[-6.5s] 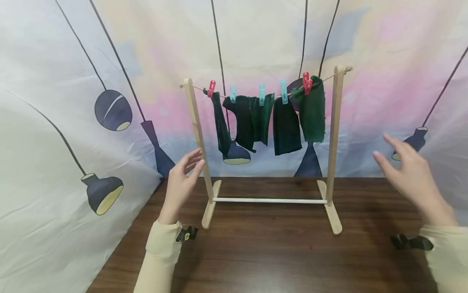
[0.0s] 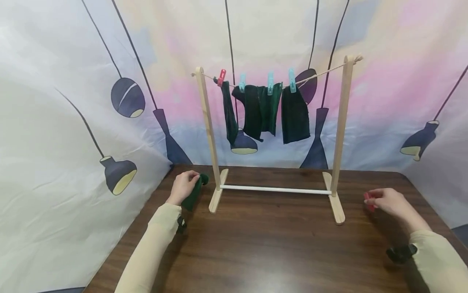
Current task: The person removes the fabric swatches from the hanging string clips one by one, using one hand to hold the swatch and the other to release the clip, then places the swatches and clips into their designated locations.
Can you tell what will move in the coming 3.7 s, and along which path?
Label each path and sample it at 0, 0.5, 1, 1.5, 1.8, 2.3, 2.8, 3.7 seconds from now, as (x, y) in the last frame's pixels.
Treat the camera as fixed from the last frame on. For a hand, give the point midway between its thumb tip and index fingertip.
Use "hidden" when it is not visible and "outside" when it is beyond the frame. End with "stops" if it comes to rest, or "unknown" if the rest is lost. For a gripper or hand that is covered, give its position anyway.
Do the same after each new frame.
green velvet swatch: (194, 194) (196, 203) (199, 203) (199, 200) (199, 200) (199, 200) (199, 200) hidden
red clothespin: (369, 202) (362, 211) (357, 210) stops
left hand: (193, 176) (195, 186) (197, 194) (194, 184) (193, 163) (188, 134) (217, 128) (266, 113)
right hand: (365, 197) (354, 207) (350, 205) (353, 187) (361, 158) (377, 112) (357, 92) (307, 67)

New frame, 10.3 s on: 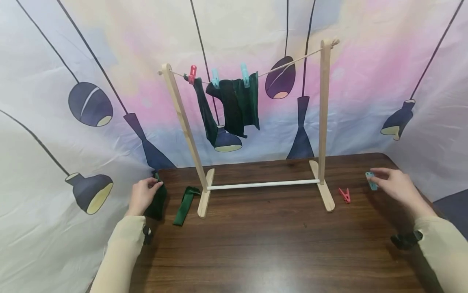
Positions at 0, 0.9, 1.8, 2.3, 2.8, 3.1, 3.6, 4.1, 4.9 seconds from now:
dark green velvet swatch: (157, 201) (167, 202) (170, 204) (169, 205) stops
light blue clothespin: (371, 181) (366, 196) (360, 196) stops
left hand: (153, 182) (165, 183) (166, 194) (165, 194) (164, 193) (159, 183) (174, 172) (189, 157) (217, 141)
right hand: (367, 173) (361, 190) (353, 189) (352, 189) (356, 185) (363, 172) (350, 158) (328, 150) (300, 121)

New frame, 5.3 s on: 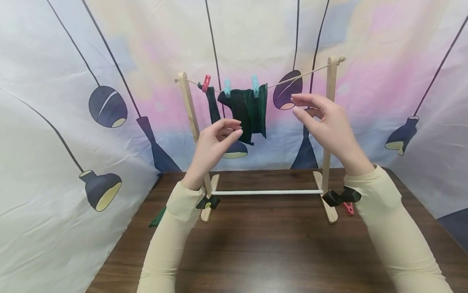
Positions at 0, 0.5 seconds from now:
left hand: (235, 129) (241, 110)
right hand: (287, 104) (265, 81)

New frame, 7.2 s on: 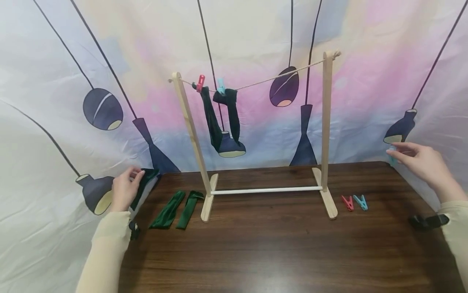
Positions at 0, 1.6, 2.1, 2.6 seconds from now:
green velvet swatch: (144, 183) (157, 209) stops
light blue clothespin: (393, 156) (381, 203) (377, 204) (377, 203)
left hand: (134, 172) (149, 203) stops
right hand: (388, 147) (376, 196) (370, 196) (370, 195)

